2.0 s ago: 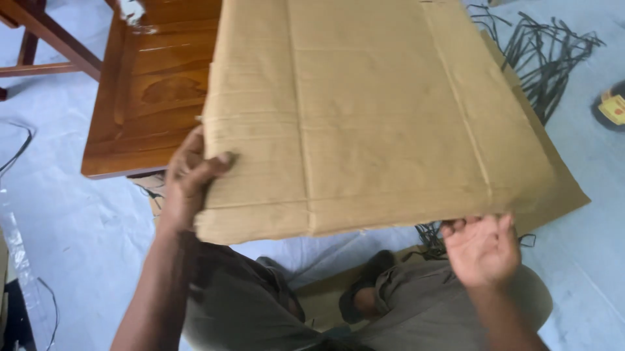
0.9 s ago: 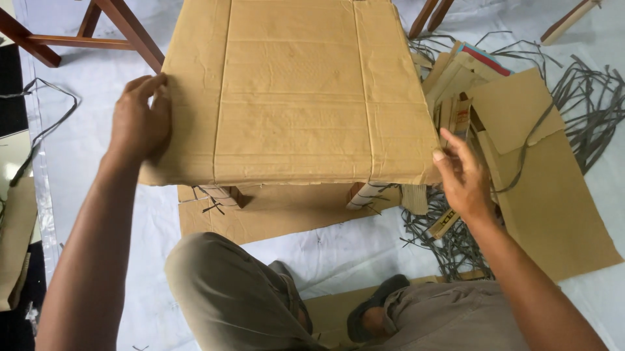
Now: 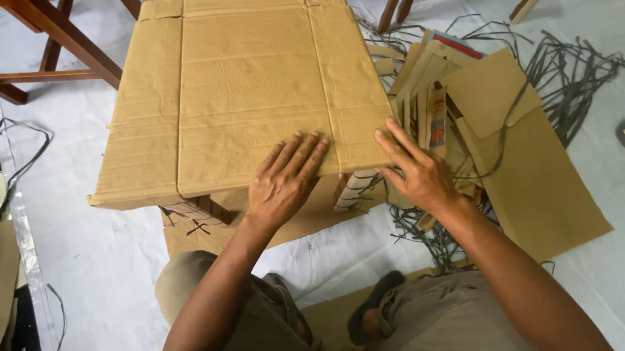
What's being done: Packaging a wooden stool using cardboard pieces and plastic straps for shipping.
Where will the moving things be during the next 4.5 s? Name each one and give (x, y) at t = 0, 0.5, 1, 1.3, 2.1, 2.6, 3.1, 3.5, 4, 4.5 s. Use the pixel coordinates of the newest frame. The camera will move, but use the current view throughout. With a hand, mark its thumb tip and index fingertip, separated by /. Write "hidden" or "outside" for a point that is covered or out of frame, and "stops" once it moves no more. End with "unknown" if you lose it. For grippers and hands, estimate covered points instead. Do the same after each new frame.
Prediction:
dark grey plastic strap: hidden hidden hidden hidden (487, 171) (460, 153) (428, 168) (388, 193) (346, 193) (341, 197)
left hand: (317, 171)/(328, 140) (401, 200)/(390, 198) (411, 234)/(413, 223) (407, 243)/(408, 229) (395, 235)/(397, 220) (388, 209)/(389, 203) (335, 191)/(330, 195) (274, 202)/(276, 200) (149, 200)/(158, 197) (115, 176)/(116, 168)
right hand: (382, 165)/(376, 135) (406, 168)/(400, 130) (495, 192)/(492, 186) (467, 202)/(471, 199) (433, 193)/(436, 194) (410, 209)/(404, 216) (348, 208)/(350, 219) (305, 217)/(301, 220) (240, 188)/(236, 184) (224, 181)/(229, 178)

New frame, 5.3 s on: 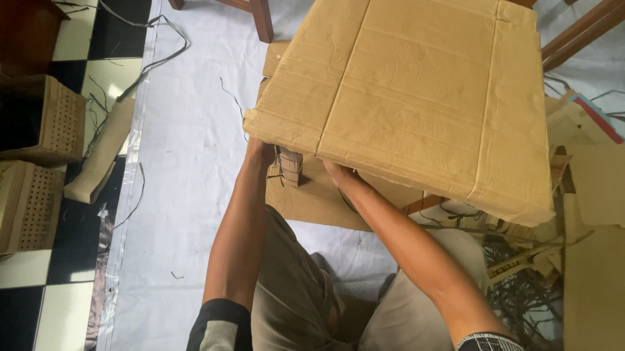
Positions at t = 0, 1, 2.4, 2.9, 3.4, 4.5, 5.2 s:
dark grey plastic strap: (444, 225) (446, 229) (356, 199) (359, 194) (351, 181) (357, 174) (560, 146)
left hand: (260, 106)/(266, 100) (248, 108)/(252, 109) (444, 223)/(439, 235) (450, 211)/(446, 212) (414, 193)/(413, 200) (388, 186)/(386, 189) (328, 180)/(326, 182)
right hand: (319, 149)/(336, 138) (324, 159)/(339, 147) (457, 236)/(449, 240) (468, 234)/(458, 237) (539, 213)/(535, 223) (551, 154)/(541, 155) (558, 158)/(563, 158)

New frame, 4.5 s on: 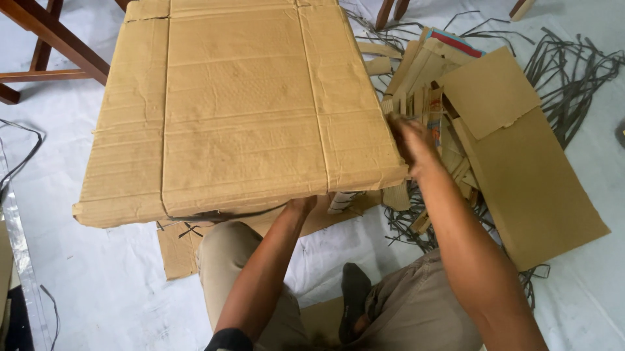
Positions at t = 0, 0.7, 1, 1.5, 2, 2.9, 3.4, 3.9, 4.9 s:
dark grey plastic strap: (244, 214) (372, 121) (370, 125) (74, 171) (220, 152) (228, 145) (224, 145) stops
left hand: (289, 201)/(292, 203) (203, 244)/(206, 244) (23, 266)/(45, 264) (175, 80)/(188, 74) (374, 118)/(373, 124) (381, 126)/(380, 130) (368, 134)/(383, 110) (378, 128)/(378, 118) (387, 138)/(386, 133)
right hand: (384, 120)/(382, 122) (375, 132)/(378, 131) (376, 138)/(378, 135) (377, 138)/(377, 134) (387, 133)/(386, 135) (392, 139)/(387, 134) (391, 125)/(397, 121) (391, 128)/(389, 125) (405, 122)/(399, 121)

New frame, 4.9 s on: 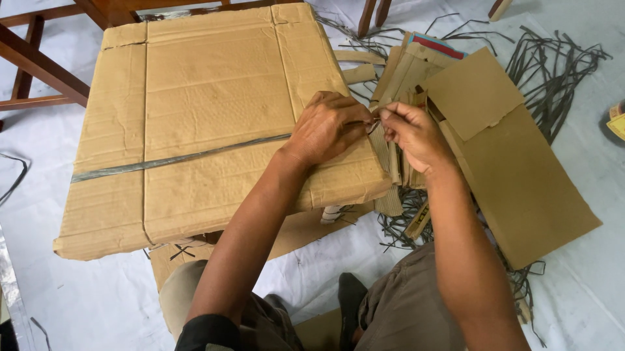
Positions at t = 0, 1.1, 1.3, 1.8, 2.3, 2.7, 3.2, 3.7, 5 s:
left hand: (366, 132)/(364, 127) (354, 124)/(350, 121) (356, 123)/(353, 120) (358, 129)/(356, 121) (358, 132)/(357, 126) (358, 124)/(355, 118) (358, 133)/(358, 106) (358, 133)/(366, 103) (355, 131)/(361, 94)
right hand: (383, 116)/(378, 116) (387, 122)/(383, 114) (393, 116)/(394, 112) (372, 126)/(375, 127) (375, 124)/(375, 129) (372, 126)/(374, 132) (371, 135)/(372, 131) (374, 141)/(369, 140) (371, 129)/(367, 125)

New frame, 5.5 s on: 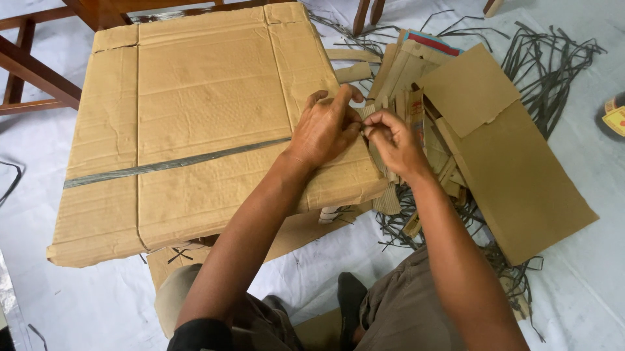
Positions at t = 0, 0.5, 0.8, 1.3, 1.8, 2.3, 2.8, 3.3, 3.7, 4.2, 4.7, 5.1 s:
dark grey plastic strap: (209, 156) (210, 157) (207, 156) (208, 157) (211, 158) (208, 159) (206, 139) stops
left hand: (352, 129)/(357, 102) (356, 127)/(355, 123) (355, 130)/(354, 127) (356, 129)/(353, 127) (356, 135)/(354, 130) (346, 129)/(350, 123) (367, 164)/(369, 164) (379, 230)/(381, 230) (370, 250)/(374, 243) (373, 260)/(377, 254) stops
right hand: (369, 131)/(364, 129) (370, 131)/(363, 129) (368, 130)/(359, 129) (367, 140)/(364, 129) (374, 145)/(373, 130) (386, 148)/(384, 126) (394, 176)/(391, 161) (410, 190)/(410, 174) (442, 206)/(443, 198) (429, 237)/(433, 215) (425, 226)/(427, 218) (428, 230)/(437, 220)

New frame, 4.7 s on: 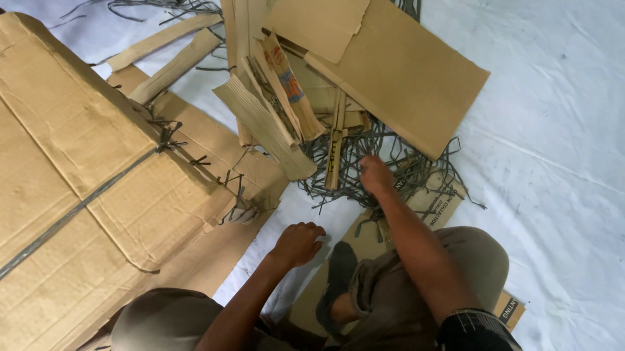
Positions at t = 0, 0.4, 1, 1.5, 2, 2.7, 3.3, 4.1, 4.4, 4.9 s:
dark grey plastic strap: hidden hidden hidden hidden (383, 153) (371, 181) (335, 209) (240, 251) (213, 265) (182, 261)
left hand: (318, 242)/(322, 234) (318, 241)/(321, 234) (318, 241)/(321, 234) (314, 238)/(317, 231) (312, 234)/(315, 228) (305, 220)/(309, 206) (257, 227)/(256, 221) (89, 324)/(92, 315) outside outside
right hand: (363, 173)/(361, 163) (370, 172)/(374, 158) (394, 151)/(392, 149) (356, 164)/(356, 164) (378, 163)/(384, 153) (335, 165)/(339, 162) (274, 223)/(269, 212) (154, 306)/(160, 305) (98, 311)/(108, 314) (63, 292)/(76, 287)

